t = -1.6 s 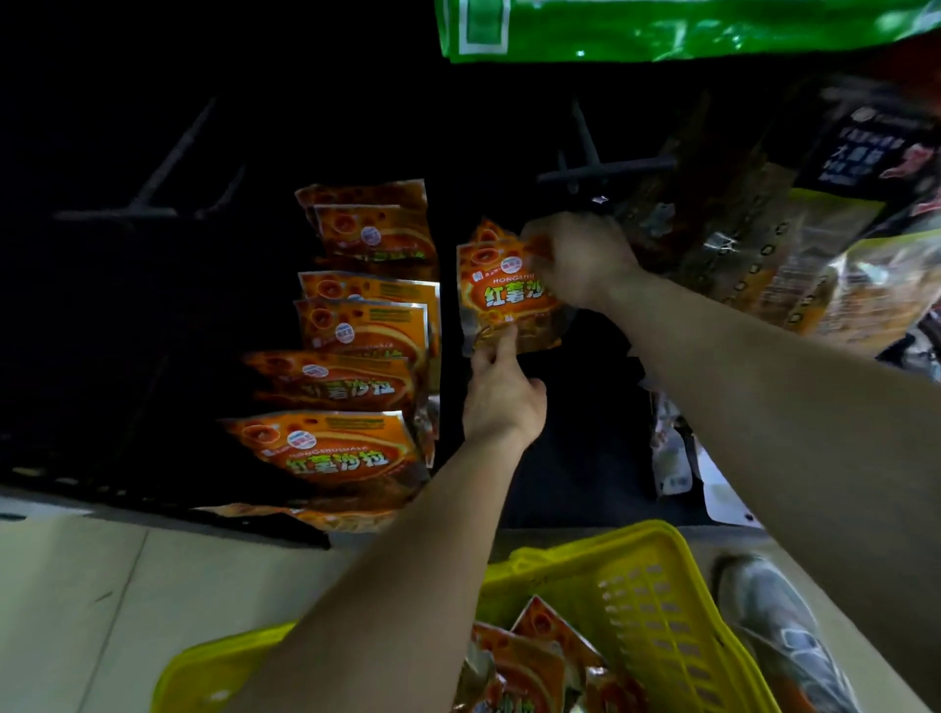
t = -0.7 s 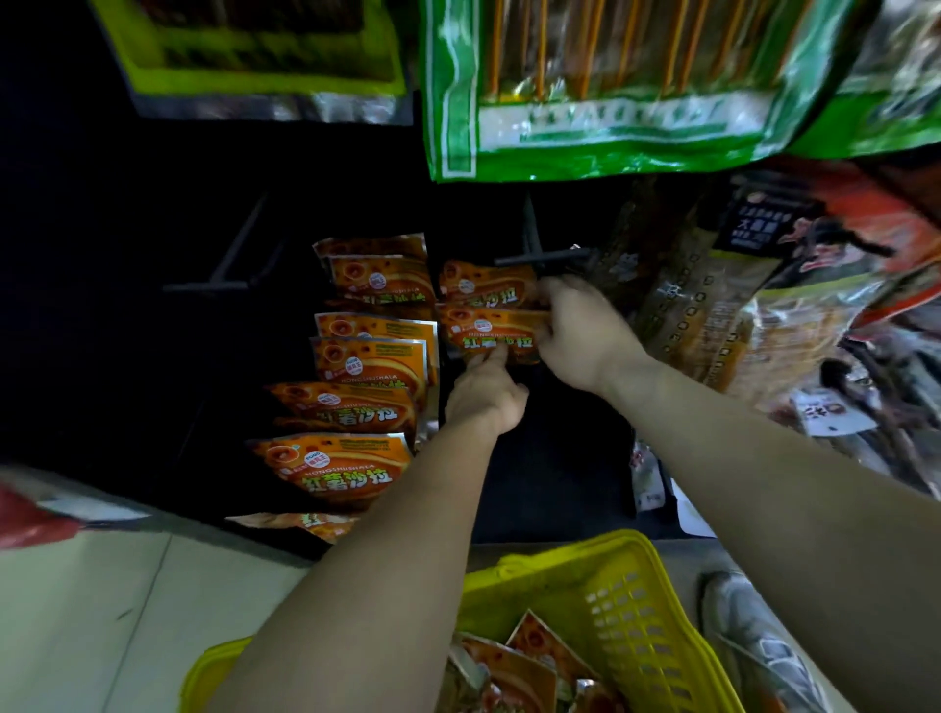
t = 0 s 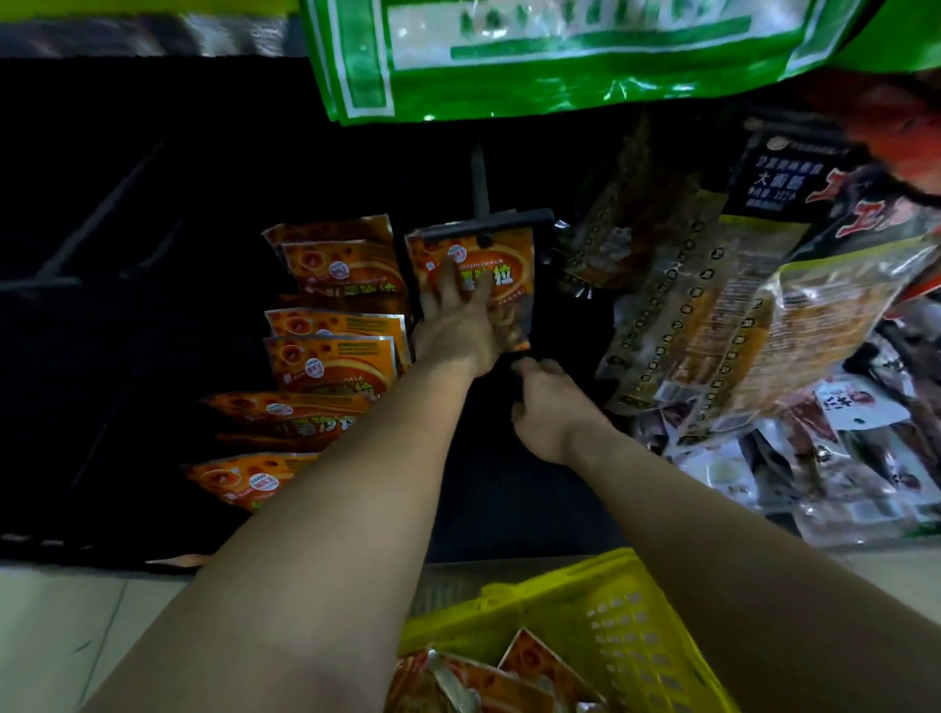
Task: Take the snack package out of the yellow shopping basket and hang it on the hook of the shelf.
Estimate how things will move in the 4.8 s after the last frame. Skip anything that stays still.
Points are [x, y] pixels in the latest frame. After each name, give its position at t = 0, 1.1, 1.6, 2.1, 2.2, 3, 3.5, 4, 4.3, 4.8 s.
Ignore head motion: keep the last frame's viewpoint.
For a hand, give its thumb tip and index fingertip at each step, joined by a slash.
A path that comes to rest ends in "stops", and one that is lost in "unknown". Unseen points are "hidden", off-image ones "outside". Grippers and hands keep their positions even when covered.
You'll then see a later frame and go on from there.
orange snack packet: [481, 285] [488, 325] [489, 328] [489, 330] [488, 329] [483, 340] stops
orange snack packet: hidden [405, 704] [405, 704] [405, 704] [405, 704] [405, 704] [396, 699] outside outside outside
orange snack packet: [500, 689] [500, 689] [500, 689] [500, 689] [500, 689] [500, 689] [500, 689] [500, 689] outside outside
left hand: [495, 348]/[484, 269] [488, 369]/[481, 301] unknown
right hand: [519, 406]/[515, 369] [526, 458]/[527, 406] [509, 449]/[512, 401] [518, 446]/[522, 406] [520, 447]/[525, 406] [597, 692]/[601, 586] outside outside/[540, 675] outside/[532, 698] outside

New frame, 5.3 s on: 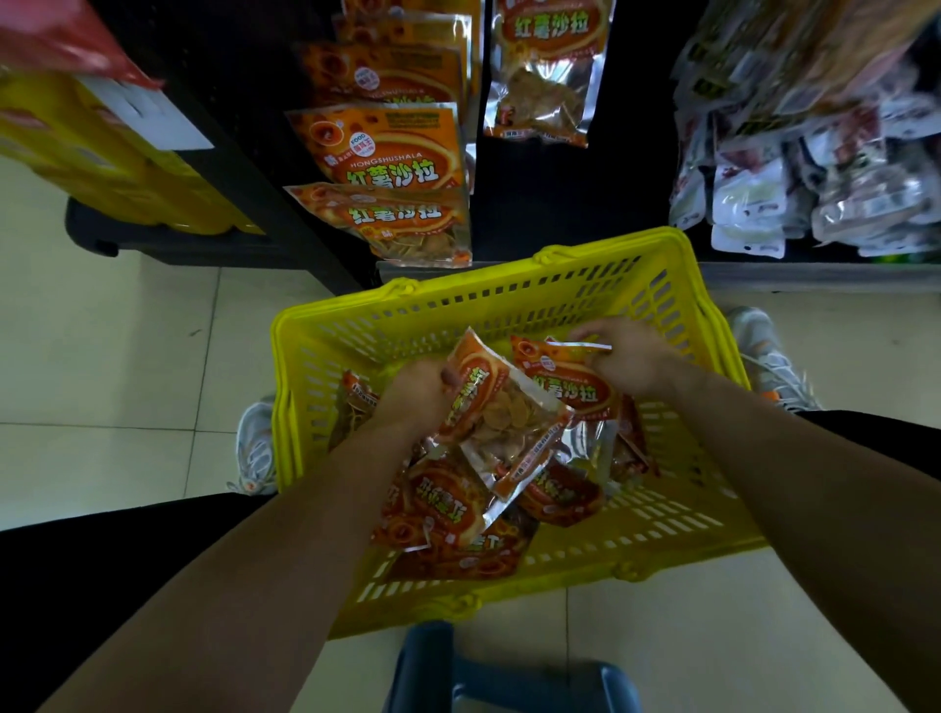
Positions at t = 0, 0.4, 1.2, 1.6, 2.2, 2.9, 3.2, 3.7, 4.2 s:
orange snack packet: [494, 413] [462, 382] [409, 232] [479, 225] [471, 170] [525, 207] [522, 243] [542, 277] [584, 182]
orange snack packet: [570, 407] [611, 329] [644, 233] [528, 285] [496, 245] [528, 263] [520, 270] [534, 286] [571, 219]
left hand: [452, 392]/[459, 384] [417, 360]/[454, 329] [316, 171]/[398, 96] [484, 167]/[486, 116] [443, 156]/[474, 96] [484, 165]/[491, 84] [467, 140]/[483, 112] [490, 170]/[492, 129] [477, 110]/[475, 46]
right hand: [579, 352]/[565, 345] [635, 315]/[621, 313] [793, 113]/[762, 99] [533, 225]/[487, 187] [511, 242]/[455, 150] [547, 170]/[573, 117] [551, 141]/[584, 116] [591, 128]/[636, 146] [617, 93]/[605, 61]

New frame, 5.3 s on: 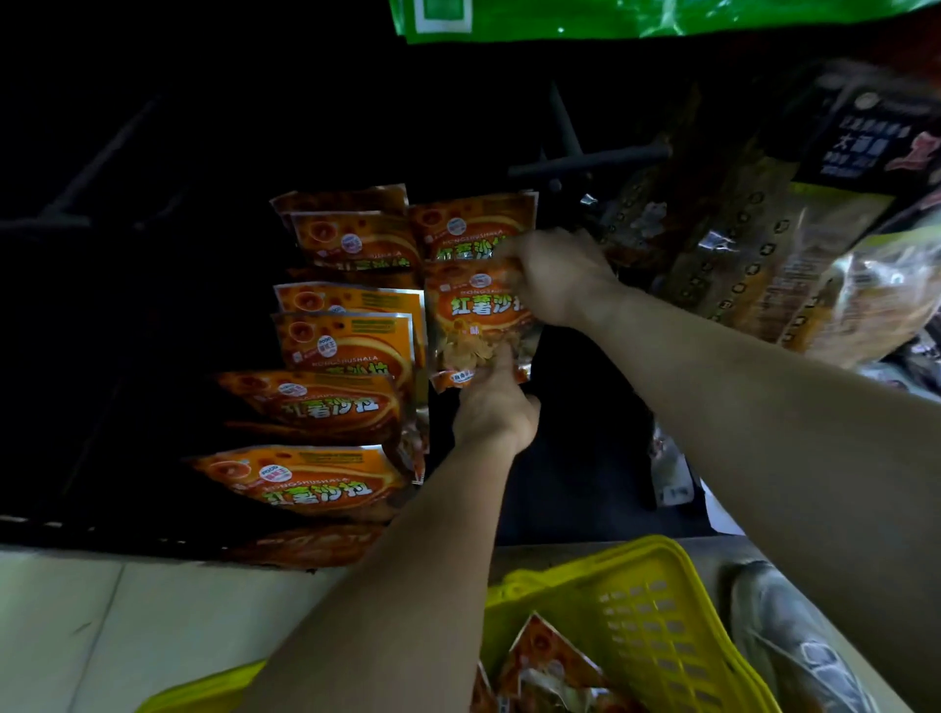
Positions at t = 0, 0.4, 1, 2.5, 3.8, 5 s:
orange snack packet: [482, 306] [474, 256] [472, 242] stops
orange snack packet: [484, 322] [482, 314] [489, 318] [462, 462] stops
left hand: [527, 392]/[504, 332] [519, 381]/[487, 320] [538, 400]/[513, 344] outside outside outside
right hand: [505, 274]/[488, 258] [524, 267]/[518, 240] [551, 314]/[548, 256] outside outside outside

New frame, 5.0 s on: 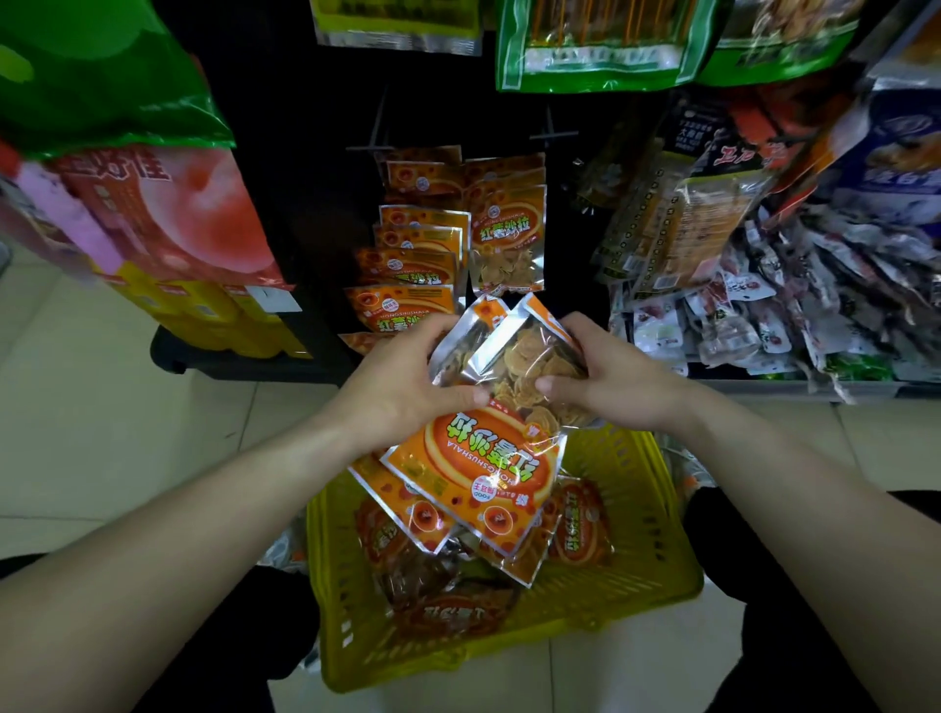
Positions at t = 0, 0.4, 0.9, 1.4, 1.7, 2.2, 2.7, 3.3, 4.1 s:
orange snack packet: [416, 478] [399, 478] [455, 413] [461, 374] [466, 367] [498, 370] [505, 369] [508, 385] [496, 423]
orange snack packet: [493, 423] [494, 478] [502, 428] [492, 399] [462, 396] [504, 390] [509, 393] [511, 390] [498, 429]
left hand: [492, 395]/[476, 322] [490, 433]/[494, 362] [440, 406]/[428, 363] [427, 353]/[411, 345] [454, 356]/[452, 349] [455, 357]/[453, 353] [472, 363]/[469, 333] [467, 349]/[468, 334] [485, 380]/[488, 370]
right hand: [533, 380]/[539, 340] [510, 419]/[496, 317] [531, 386]/[544, 367] [541, 372]/[562, 358] [519, 394]/[520, 348] [534, 339]/[542, 365] [534, 328]/[529, 325] [540, 321]/[541, 346] [495, 402]/[514, 398]

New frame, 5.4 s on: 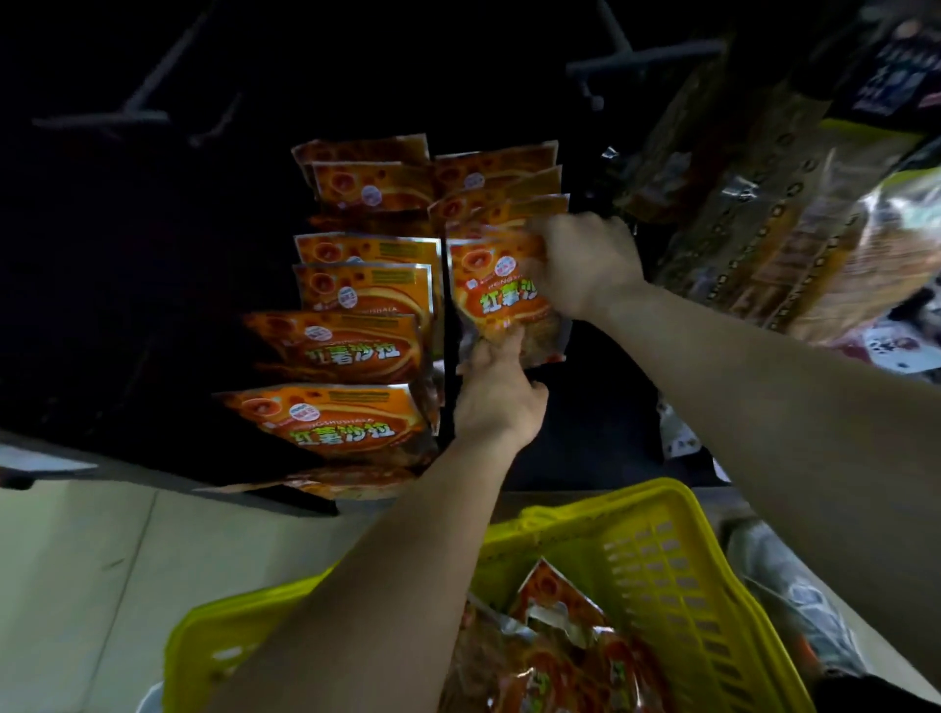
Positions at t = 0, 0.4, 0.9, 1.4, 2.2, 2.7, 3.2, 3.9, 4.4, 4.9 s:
orange snack packet: [506, 287] [499, 289] [507, 291] [519, 337] hidden hidden hidden hidden hidden hidden
orange snack packet: [507, 673] [507, 673] [507, 673] [507, 673] [507, 673] [516, 671] [479, 655] [427, 678] [451, 639] outside
orange snack packet: [617, 673] [617, 673] [617, 673] [617, 673] [617, 673] [617, 673] [617, 673] outside outside outside
left hand: [537, 380]/[518, 320] [534, 387]/[498, 319] [543, 394]/[515, 328] [507, 634]/[486, 511] outside/[415, 648] [461, 709]/[446, 645] [474, 630]/[452, 618] [397, 620]/[390, 601] [408, 665]/[417, 645] outside
right hand: [523, 257]/[519, 239] [540, 265]/[541, 210] [561, 301]/[569, 241] [639, 565]/[638, 462] outside/[586, 637] [573, 665]/[552, 633] [551, 620]/[554, 604] [557, 692]/[577, 659] outside outside

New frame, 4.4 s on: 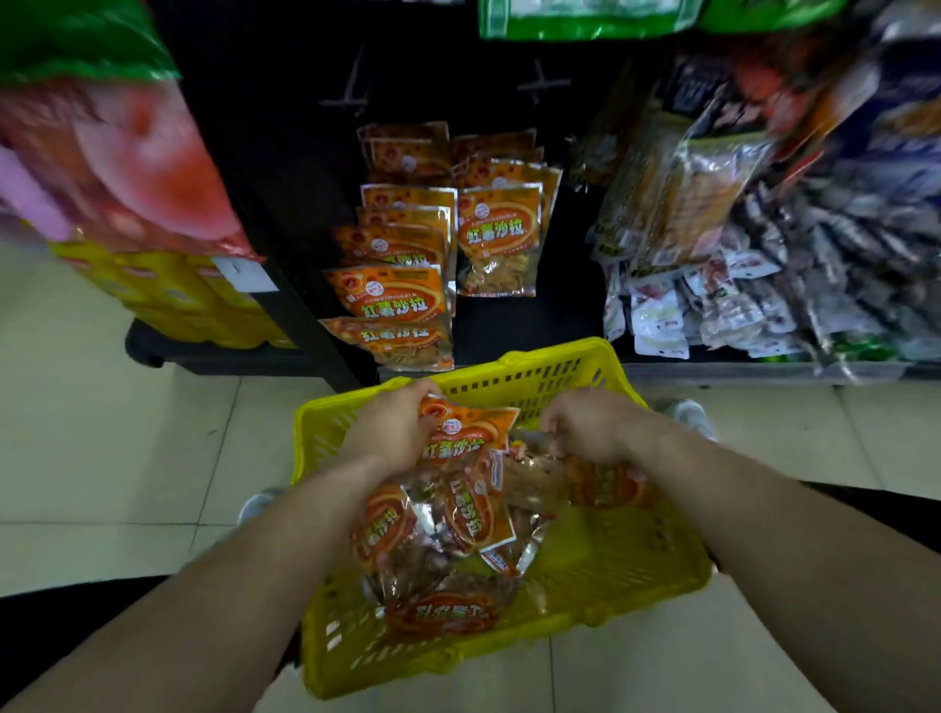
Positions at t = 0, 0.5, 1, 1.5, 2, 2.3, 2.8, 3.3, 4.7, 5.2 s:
orange snack packet: [459, 448] [448, 405] [439, 377] [410, 353] [440, 334] [454, 357] [498, 348] [476, 351] [492, 358] [543, 266]
orange snack packet: [581, 473] [552, 433] [520, 393] [498, 339] [542, 344] [530, 393] [516, 365] [480, 357] [496, 365] [547, 272]
left hand: [439, 411]/[444, 402] [489, 370]/[499, 361] [484, 329]/[481, 306] [429, 297]/[426, 292] [419, 291]/[425, 293] [468, 291]/[476, 309] [512, 304]/[500, 296] [457, 273]/[456, 267] [471, 282]/[467, 283] [470, 321]/[475, 302]
right hand: [547, 446]/[545, 440] [522, 404]/[547, 371] [515, 341]/[522, 280] [570, 265]/[579, 265] [554, 306]/[563, 300] [514, 331]/[553, 312] [501, 317]/[550, 301] [515, 291]/[512, 289] [508, 303]/[510, 307] [553, 210]/[548, 208]

